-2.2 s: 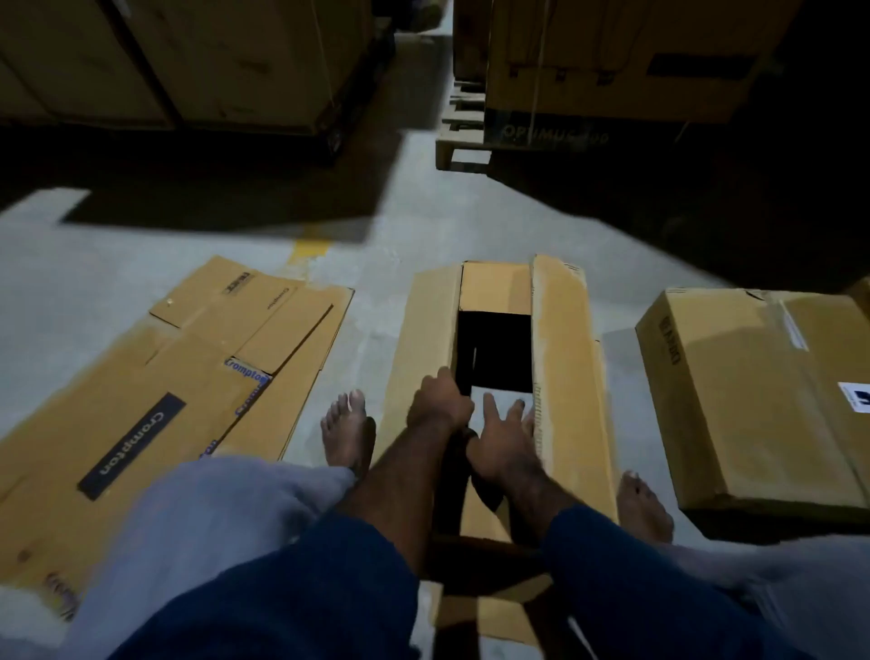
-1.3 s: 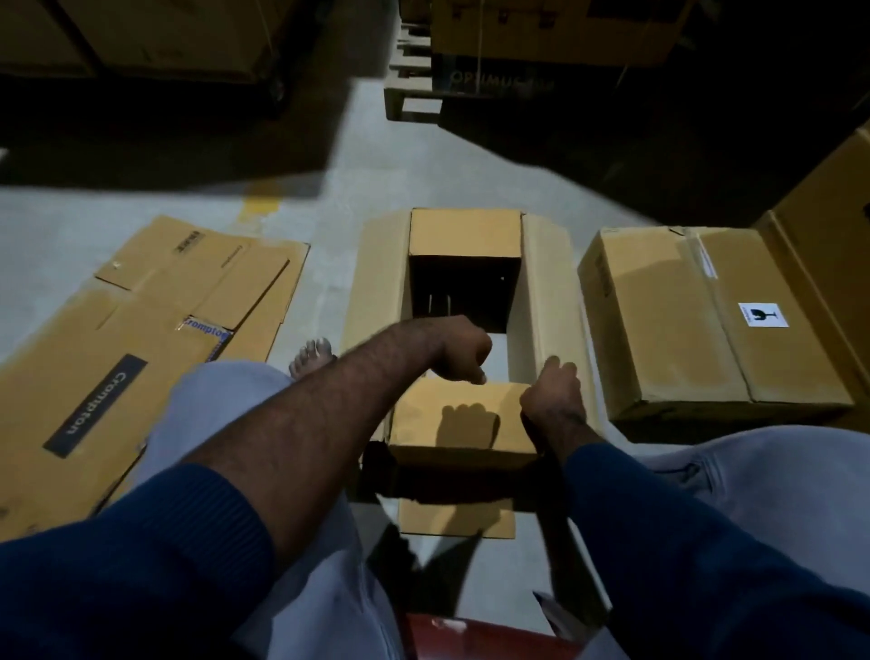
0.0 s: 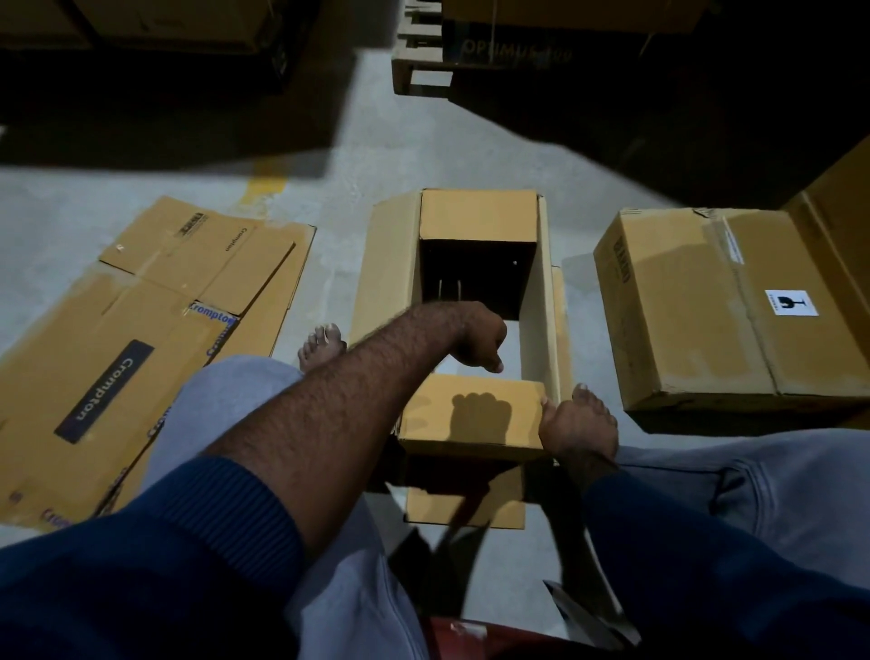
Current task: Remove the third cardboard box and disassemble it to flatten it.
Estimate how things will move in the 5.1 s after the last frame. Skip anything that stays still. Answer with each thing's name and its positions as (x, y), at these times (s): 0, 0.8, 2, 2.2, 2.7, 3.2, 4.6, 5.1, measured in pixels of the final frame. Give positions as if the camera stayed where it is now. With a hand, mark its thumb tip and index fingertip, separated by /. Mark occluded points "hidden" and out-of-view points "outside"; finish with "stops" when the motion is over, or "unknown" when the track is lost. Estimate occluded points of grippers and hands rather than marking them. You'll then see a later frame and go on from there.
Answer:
long narrow boAt cardboard box: (476, 331) (476, 324) (473, 326) (468, 338) (472, 358) (470, 339) (479, 345) (478, 341)
left hand: (502, 362)/(490, 347) (498, 292)/(488, 291) (457, 318)/(450, 312) (422, 369)/(412, 357) (425, 395)/(407, 389) (445, 385)/(426, 373) (410, 344)/(395, 327) (414, 341)/(405, 340)
right hand: (546, 398)/(571, 410) (543, 310)/(563, 318) (451, 343)/(464, 343) (456, 371)/(470, 354) (451, 446)/(462, 436) (445, 452)/(436, 444) (526, 359)/(549, 330) (542, 348)/(554, 346)

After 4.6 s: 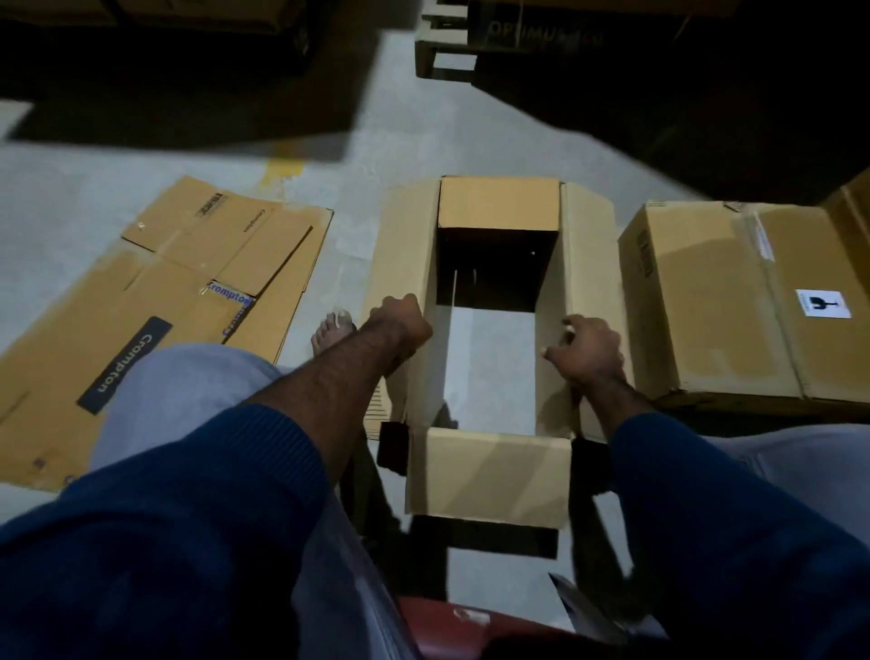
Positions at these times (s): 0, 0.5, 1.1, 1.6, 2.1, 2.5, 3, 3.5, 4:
long narrow boAt cardboard box: (495, 333) (493, 330) (482, 417) (485, 416) (487, 401) (487, 361) (485, 356) (487, 356) (488, 364)
left hand: (424, 330)/(409, 312) (428, 327)/(420, 326) (411, 437)/(403, 429) (421, 360)/(403, 338) (448, 326)/(441, 288) (452, 263)/(459, 224) (463, 257)/(462, 251) (466, 254)/(465, 254) (447, 254)/(443, 256)
right hand: (542, 350)/(567, 322) (558, 340)/(571, 338) unknown

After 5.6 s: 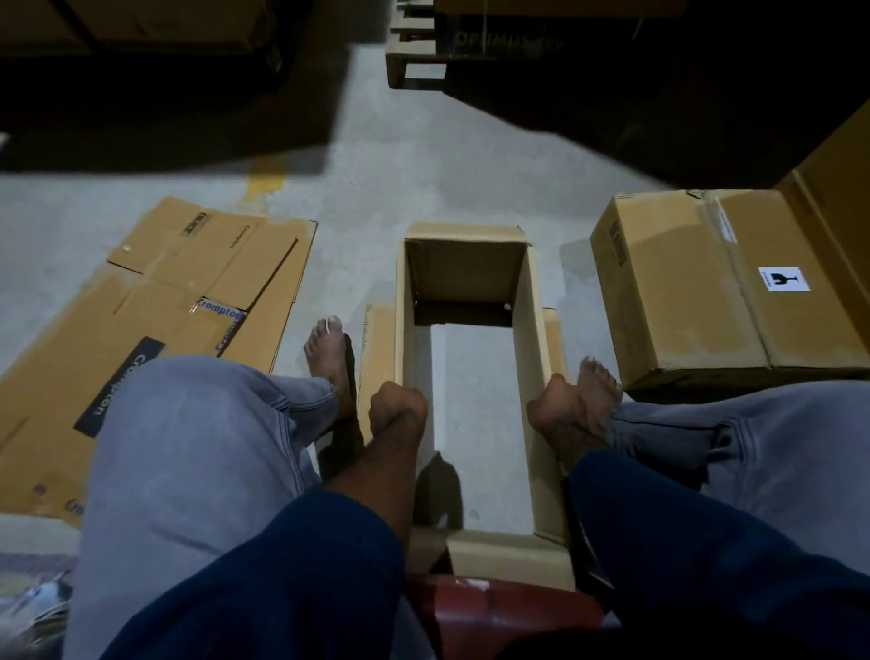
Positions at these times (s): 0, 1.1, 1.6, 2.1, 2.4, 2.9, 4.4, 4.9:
long narrow boAt cardboard box: (473, 388) (463, 306) (476, 300) (459, 310) (459, 302) (447, 298) (452, 302) (467, 221)
left hand: (408, 390)/(400, 394) (402, 342)/(380, 352) (426, 376)/(381, 370) (466, 343)/(460, 337) (493, 321)/(483, 300) (446, 320)/(463, 343) (451, 280)/(450, 288) (421, 214)/(419, 211)
right hand: (549, 388)/(562, 370) (561, 353)/(588, 371) (570, 357)/(586, 369) (528, 360)/(530, 381) (500, 363)/(507, 388) (490, 344)/(489, 340) (459, 330)/(468, 334) (496, 198)/(487, 200)

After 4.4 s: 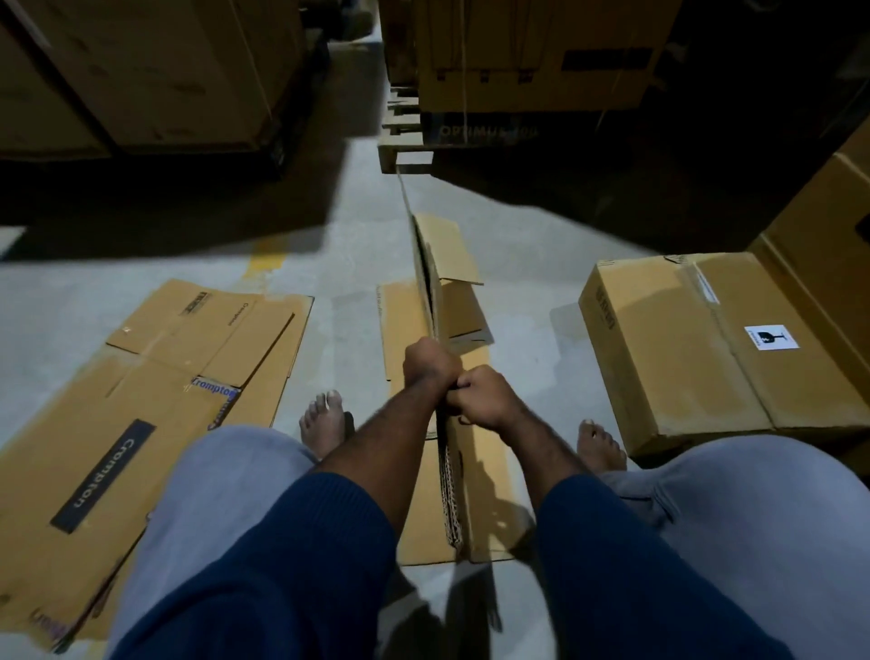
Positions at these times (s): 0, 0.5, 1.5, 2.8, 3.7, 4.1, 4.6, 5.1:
long narrow boAt cardboard box: (443, 381) (451, 305) (432, 355) (418, 316) (239, 355) (27, 362) (100, 411) (164, 403)
left hand: (442, 358)/(442, 365) (409, 298)/(407, 295) (409, 331)/(412, 313) (363, 294)/(380, 288) (129, 317)/(147, 292) outside (139, 471)/(134, 449) (168, 442)/(170, 423)
right hand: (451, 409)/(460, 415) (480, 283)/(471, 285) (460, 304)/(451, 325) (474, 282)/(489, 211) (232, 276)/(211, 265) (16, 270)/outside (187, 381)/(170, 378) (222, 413)/(206, 397)

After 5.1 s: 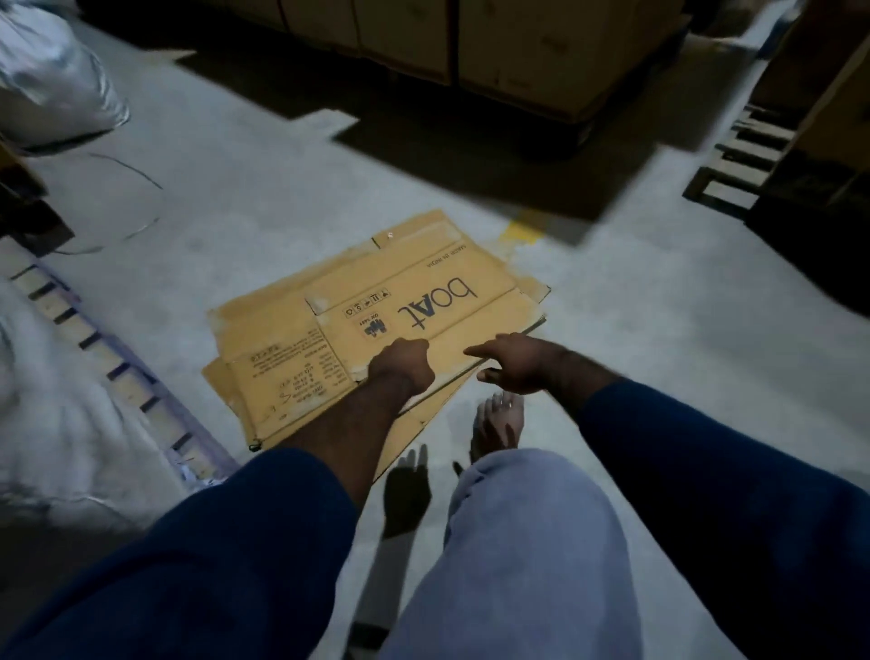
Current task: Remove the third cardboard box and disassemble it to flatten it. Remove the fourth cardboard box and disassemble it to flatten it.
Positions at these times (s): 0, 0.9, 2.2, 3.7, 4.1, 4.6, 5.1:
cardboard box with fragile sticker: outside outside outside outside (865, 535) (743, 502) (719, 530)
left hand: (422, 367)/(425, 349) outside outside outside (678, 493)/(710, 533) (662, 489)/(584, 464) (637, 526)/(553, 460)
right hand: (478, 372)/(466, 347) outside outside outside (805, 490)/(849, 520) (737, 525)/(816, 529) (731, 616)/(836, 639)

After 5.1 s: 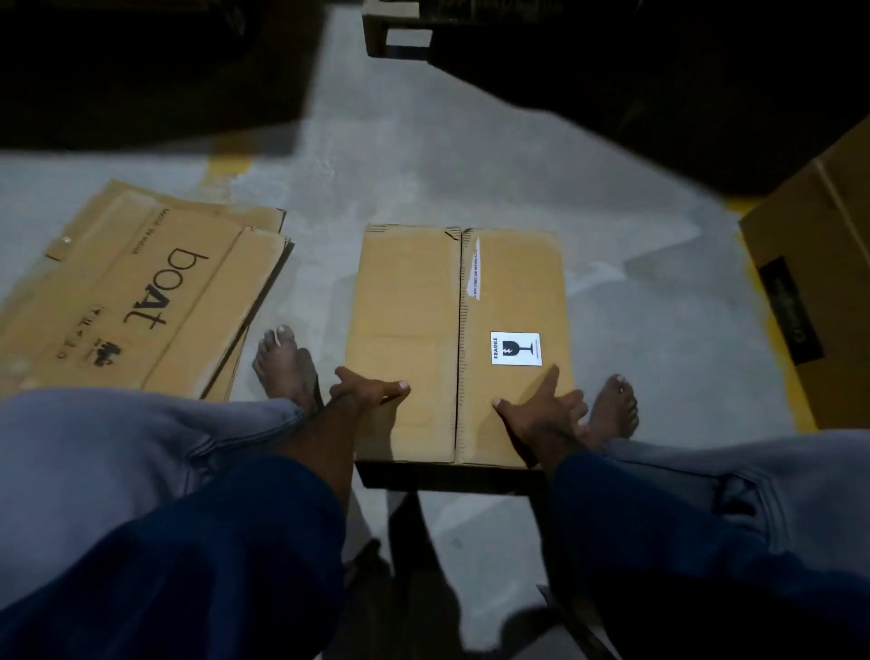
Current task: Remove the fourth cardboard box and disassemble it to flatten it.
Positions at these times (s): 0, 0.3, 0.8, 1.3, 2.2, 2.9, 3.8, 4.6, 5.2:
cardboard box with fragile sticker: (459, 347) (461, 355) (461, 355) (444, 362) (453, 345) (454, 342) (447, 355) (461, 348) (456, 349)
left hand: (409, 383)/(332, 373) (420, 399)/(393, 388) (419, 402)/(408, 381) (353, 340)/(349, 340) (347, 381)/(336, 385) (369, 272)/(351, 279) (391, 326)/(378, 325) (530, 397)/(518, 371) (571, 386)/(554, 366)
right hand: (493, 402)/(557, 369) (456, 389)/(460, 399) (467, 373)/(460, 394) (354, 328)/(315, 371) (340, 330)/(357, 341) (354, 337)/(362, 347) (401, 391)/(415, 362) (555, 414)/(573, 381) (571, 396)/(578, 396)

